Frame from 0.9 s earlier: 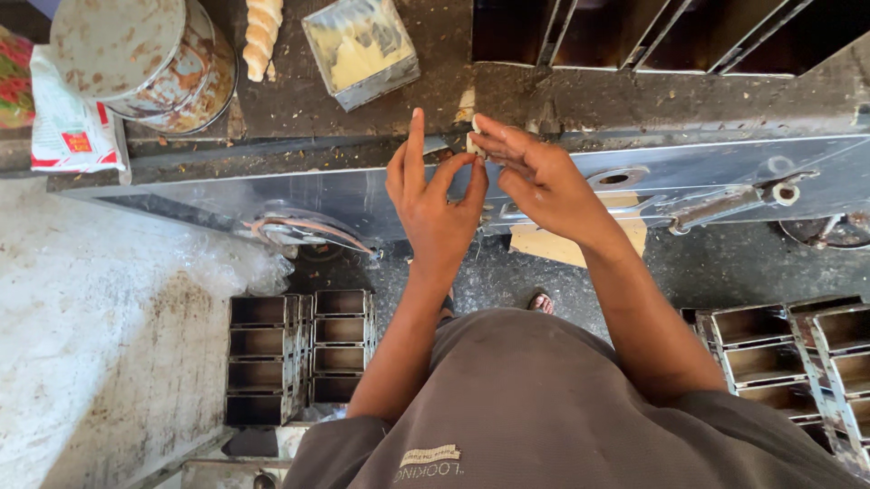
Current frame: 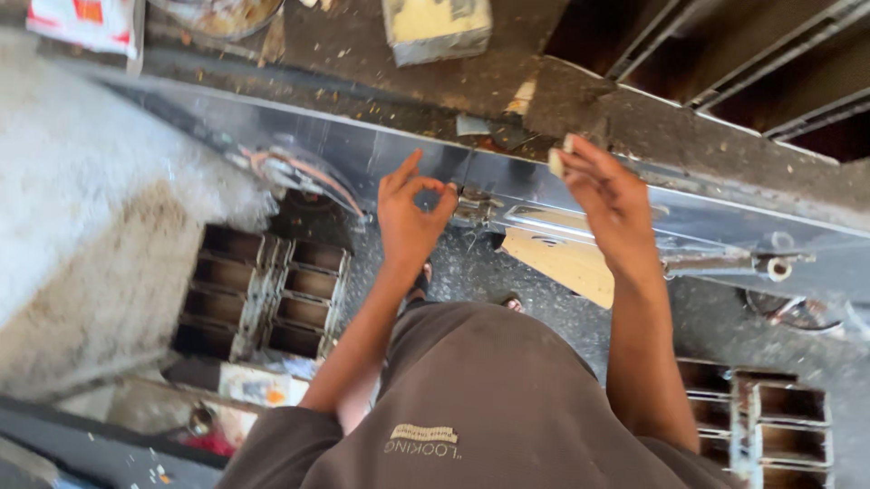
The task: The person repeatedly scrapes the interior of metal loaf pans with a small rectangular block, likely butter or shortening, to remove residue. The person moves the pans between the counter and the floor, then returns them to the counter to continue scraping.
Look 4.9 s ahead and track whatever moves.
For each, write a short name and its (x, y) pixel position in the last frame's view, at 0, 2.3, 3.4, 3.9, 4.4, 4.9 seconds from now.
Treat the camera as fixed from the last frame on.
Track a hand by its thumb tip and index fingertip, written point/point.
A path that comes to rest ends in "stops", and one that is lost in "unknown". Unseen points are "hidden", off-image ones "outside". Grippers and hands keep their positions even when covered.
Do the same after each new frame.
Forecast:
four-compartment metal loaf pan: (727, 61) (781, 34) hidden hidden (801, 43) (834, 43)
small pale lump of butter: (557, 160) (657, 242) hidden hidden hidden hidden
left hand: (448, 194)/(439, 191) (708, 3)/outside unknown
right hand: (572, 178)/(574, 139) (671, 235)/(663, 230) (564, 122)/(561, 110) (611, 153)/(610, 147) (692, 105)/(694, 95) (780, 94)/(781, 84)

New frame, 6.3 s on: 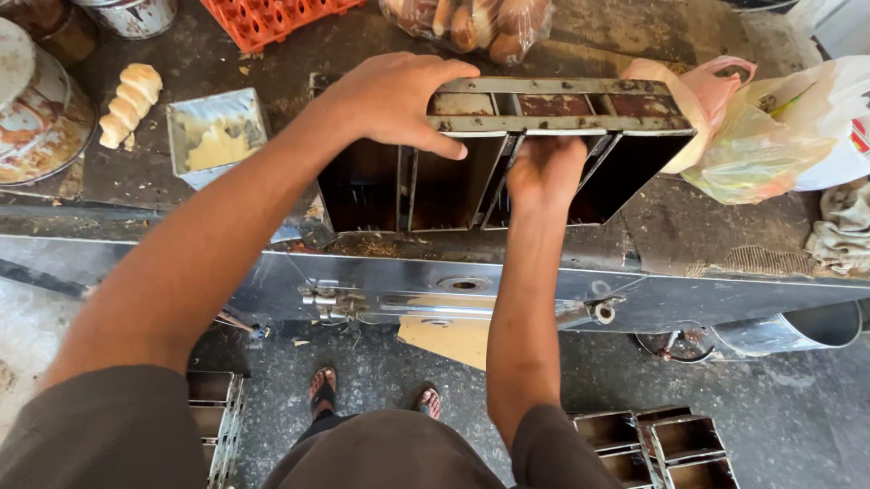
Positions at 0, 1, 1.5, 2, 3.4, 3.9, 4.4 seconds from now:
four-compartment metal loaf pan: (496, 160) (495, 129) (515, 145) (508, 134) hidden hidden (485, 175)
left hand: (455, 153)/(472, 63) (492, 146)/(476, 60) (499, 119)/(483, 59) (486, 55)/(474, 66) unknown
right hand: (570, 111)/(563, 95) (481, 175)/(473, 164) (498, 161)/(487, 147) (489, 114)/(478, 97) (352, 122)/(350, 108) (357, 146)/(352, 135) (429, 167)/(421, 155)

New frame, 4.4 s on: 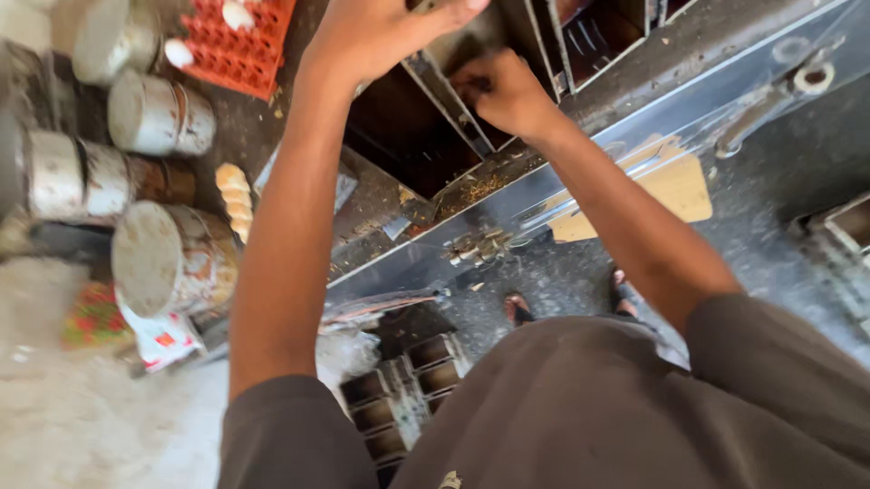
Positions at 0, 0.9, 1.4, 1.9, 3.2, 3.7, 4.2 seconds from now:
four-compartment metal loaf pan: (523, 61) (525, 68) (510, 56) (495, 43) outside (478, 17) (502, 2)
left hand: (473, 17)/outside (487, 67)/outside unknown
right hand: (462, 92)/(446, 84) (547, 54)/(518, 39) (538, 18)/(539, 16) (638, 24)/(625, 11) (502, 141)/(495, 144) (235, 208)/(262, 188) (244, 198)/(274, 193)

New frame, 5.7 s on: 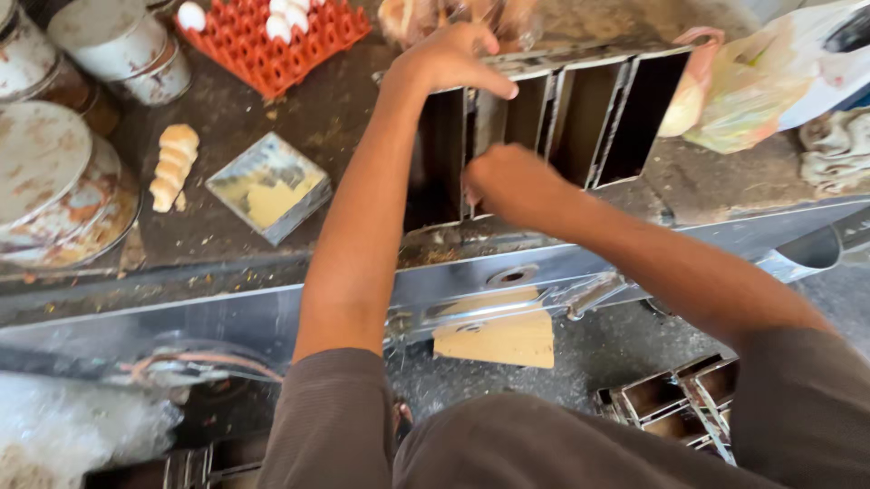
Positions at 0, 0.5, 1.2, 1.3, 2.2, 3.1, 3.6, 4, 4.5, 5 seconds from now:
four-compartment metal loaf pan: (544, 129) (542, 120) (533, 116) (536, 115) (531, 120) (522, 135) (534, 125) (535, 122) (531, 114) (530, 117)
left hand: (505, 97)/(491, 46) (503, 80)/(487, 38) (508, 92)/(484, 40) (508, 93)/(485, 41) (508, 92)/(480, 45) (498, 104)/(471, 63) (505, 99)/(478, 54) (510, 91)/(482, 54) (514, 97)/(485, 56) (510, 99)/(473, 58)
right hand: (488, 199)/(483, 200) (515, 144)/(510, 140) (565, 133)/(563, 126) (551, 166)/(551, 163) (646, 109)/(640, 94) (611, 172)/(604, 169) (601, 130)/(592, 118) (611, 102)/(606, 97) (557, 126)/(551, 117) (598, 90)/(594, 89)

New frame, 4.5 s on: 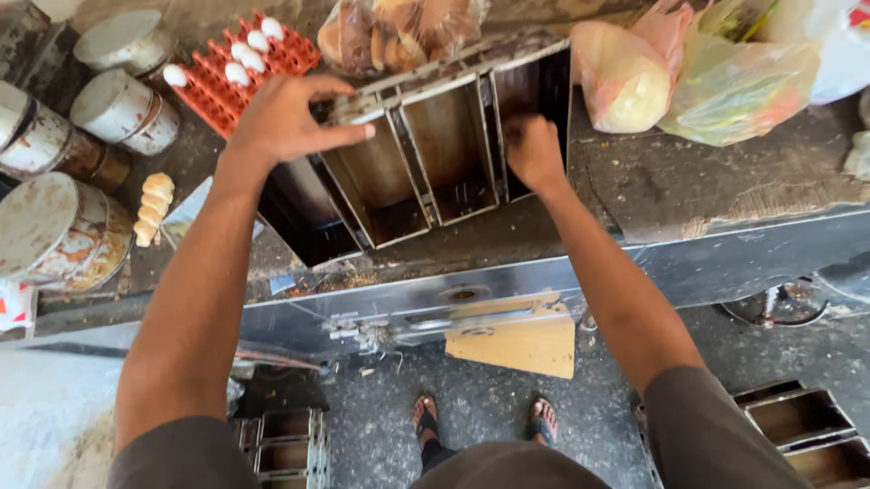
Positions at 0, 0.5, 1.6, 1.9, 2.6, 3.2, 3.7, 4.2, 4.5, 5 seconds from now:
four-compartment metal loaf pan: (408, 149) (422, 148) (448, 145) (445, 151) (463, 143) (475, 145) (481, 167) (451, 183) (462, 234) outside
left hand: (368, 139)/(348, 91) (362, 141)/(340, 93) (364, 146)/(340, 111) (363, 150)/(336, 114) (382, 146)/(348, 117) (380, 152)/(355, 135) (387, 161)/(365, 135) (364, 179)/(351, 126) (380, 236)/(388, 182) (602, 480)/(613, 443)
right hand: (510, 138)/(503, 128) (528, 101)/(526, 99) (475, 194)/(475, 187) (407, 172)/(406, 163) (392, 181)/(369, 137) (296, 251)/(295, 235) (302, 219)/(305, 205) (319, 274)/(323, 265) (477, 420)/(488, 387) outside

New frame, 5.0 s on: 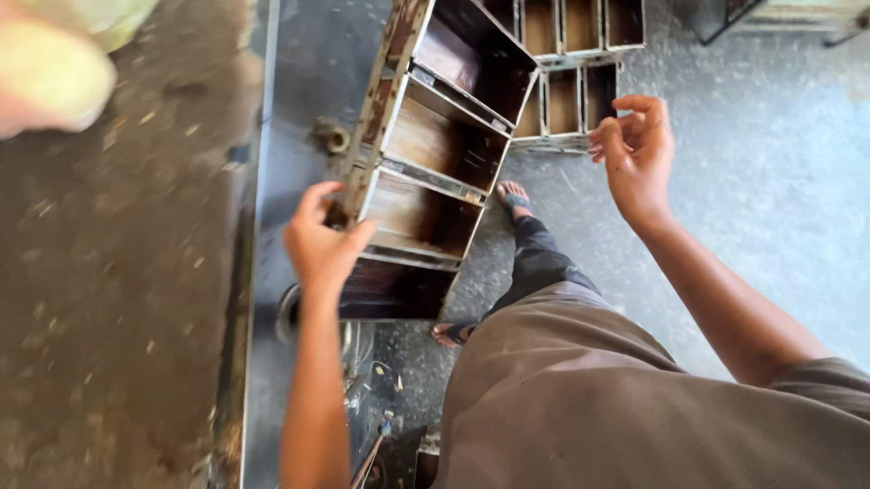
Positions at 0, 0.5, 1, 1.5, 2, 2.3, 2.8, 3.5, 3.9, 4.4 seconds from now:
four-compartment metal loaf pan: (428, 156) (491, 145) (523, 103) (531, 94) stops
four-compartment metal loaf pan: outside outside outside outside outside outside outside (478, 466) (512, 438) outside
left hand: (369, 220)/(341, 190) (495, 170)/(461, 168) (563, 140)/(523, 145) (500, 133)/(485, 129) (432, 282)/(422, 285) (474, 369)/(471, 368) (507, 417)/(505, 415) (474, 448)/(476, 453) (528, 437)/(519, 427) (472, 447)/(462, 444)
right hand: (612, 118)/(621, 101) (751, 124)/(753, 116) (747, 124)/(744, 117) (674, 103)/(664, 96) (512, 200)/(501, 196) (494, 352)/(481, 351) (563, 426)/(552, 422) (539, 355)/(534, 351) (511, 387)/(506, 387) outside

